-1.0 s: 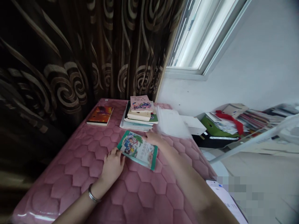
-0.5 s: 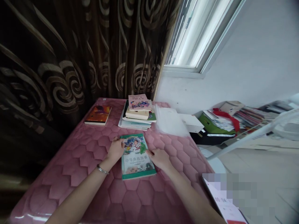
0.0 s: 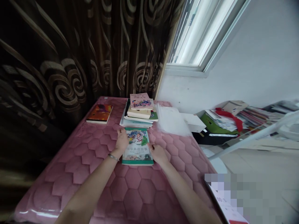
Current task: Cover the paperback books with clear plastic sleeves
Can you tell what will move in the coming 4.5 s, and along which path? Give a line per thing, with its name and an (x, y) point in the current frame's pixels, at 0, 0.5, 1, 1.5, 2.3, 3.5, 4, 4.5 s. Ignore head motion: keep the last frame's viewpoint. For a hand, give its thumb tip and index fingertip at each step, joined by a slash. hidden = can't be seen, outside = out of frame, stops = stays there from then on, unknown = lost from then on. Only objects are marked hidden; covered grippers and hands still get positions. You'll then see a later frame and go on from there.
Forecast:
green paperback book: (137, 146) (136, 145) (136, 145) (136, 145) (139, 138) (138, 148) (139, 146) (138, 141)
left hand: (123, 136)/(126, 131) (136, 152)/(135, 141) (132, 152)/(131, 140) (130, 140)/(127, 137) (128, 138)/(128, 133) (131, 144)/(130, 145) (131, 142)/(133, 143) (129, 139)/(128, 136)

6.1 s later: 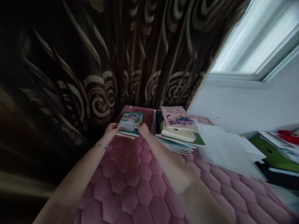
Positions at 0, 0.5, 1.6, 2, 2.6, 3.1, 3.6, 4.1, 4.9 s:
left hand: (120, 128)/(118, 125) (114, 132)/(116, 127) (114, 133)/(114, 128) (114, 133)/(114, 128) (113, 134)/(114, 128) (126, 136)/(127, 129) (135, 134)/(136, 128) (136, 135)/(135, 127) (155, 166)/(151, 154)

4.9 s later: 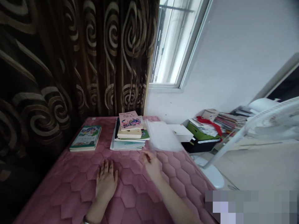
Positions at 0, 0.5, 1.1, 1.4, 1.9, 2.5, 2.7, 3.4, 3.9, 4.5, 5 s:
clear plastic book sleeve: hidden (163, 136) (159, 141) (134, 186) (136, 187) (135, 182) (116, 186) (125, 196) (125, 186) stops
pink cartoon paperback book: (130, 120) (130, 120) (130, 120) (130, 120) (130, 120) (130, 120) (130, 120) (130, 120) (130, 120) (130, 122) (135, 151)
left hand: (114, 171)/(111, 161) (114, 171)/(111, 162) (114, 170)/(112, 163) (109, 168)/(111, 164) outside/(160, 197) (117, 183)/(120, 179) (89, 192)/(90, 186) (143, 197)/(143, 179) (144, 200)/(143, 178) (145, 200)/(143, 178) (141, 193)/(141, 177)
right hand: (144, 154)/(141, 152) (162, 149)/(166, 144) (156, 157)/(152, 154) (123, 215)/(121, 211) (154, 165)/(153, 163) (150, 166)/(150, 163) (142, 174)/(143, 166) (156, 174)/(150, 171) (147, 130)/(146, 131) (136, 124)/(136, 123) (151, 166)/(148, 160)

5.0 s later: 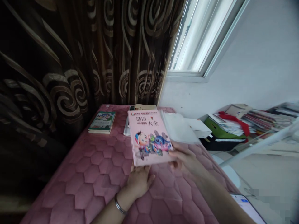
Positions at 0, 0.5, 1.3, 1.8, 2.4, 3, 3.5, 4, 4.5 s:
pink cartoon paperback book: (150, 137) (156, 169) (156, 161) stops
left hand: (152, 175)/(153, 162) (136, 161)/(140, 154) (135, 161)/(137, 152) (137, 160)/(139, 151) (138, 162)/(139, 151) (141, 161)/(140, 152) stops
right hand: (167, 152)/(163, 146) (165, 170)/(173, 178) (160, 148)/(160, 152) (161, 151)/(161, 154) (163, 151)/(163, 155) (164, 152)/(163, 154) (163, 152)/(163, 154) (163, 152)/(162, 154) (163, 150)/(166, 147)

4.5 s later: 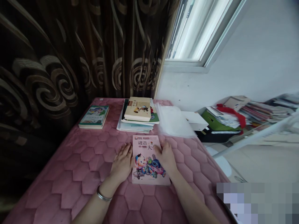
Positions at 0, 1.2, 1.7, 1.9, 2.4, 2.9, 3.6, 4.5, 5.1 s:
clear plastic book sleeve: (130, 160) (127, 164) (135, 164) (137, 161) (142, 157) (142, 155) (141, 154) (141, 154) (143, 144)
pink cartoon paperback book: (149, 159) (148, 188) (149, 199) (149, 200) (145, 186) (144, 183) hidden (144, 182) (144, 178)
left hand: (133, 156)/(133, 147) (134, 169)/(138, 159) (135, 180)/(145, 167) (140, 174)/(144, 168) (142, 165)/(147, 161) (124, 154)/(123, 145) (123, 148)/(125, 144) (126, 194)/(126, 197) (118, 144)/(118, 142)
right hand: (156, 145)/(160, 141) (162, 184)/(159, 188) unknown

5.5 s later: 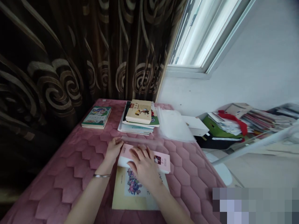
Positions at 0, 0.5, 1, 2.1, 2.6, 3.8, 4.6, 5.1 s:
clear plastic book sleeve: (142, 144) (139, 142) (138, 140) (138, 139) (138, 138) (140, 137) (140, 139) (141, 140)
left hand: (122, 142)/(122, 138) (124, 147)/(124, 140) (124, 147)/(123, 142) (122, 147)/(122, 142) (121, 147)/(121, 143) (122, 144)/(121, 143) (121, 144)/(122, 148) (121, 145)/(122, 149)
right hand: (129, 162)/(129, 151) (128, 161)/(127, 152) (136, 157)/(133, 151) (154, 146)/(155, 146) (157, 144)/(156, 149) (158, 144)/(157, 150) (158, 144)/(160, 153) unknown

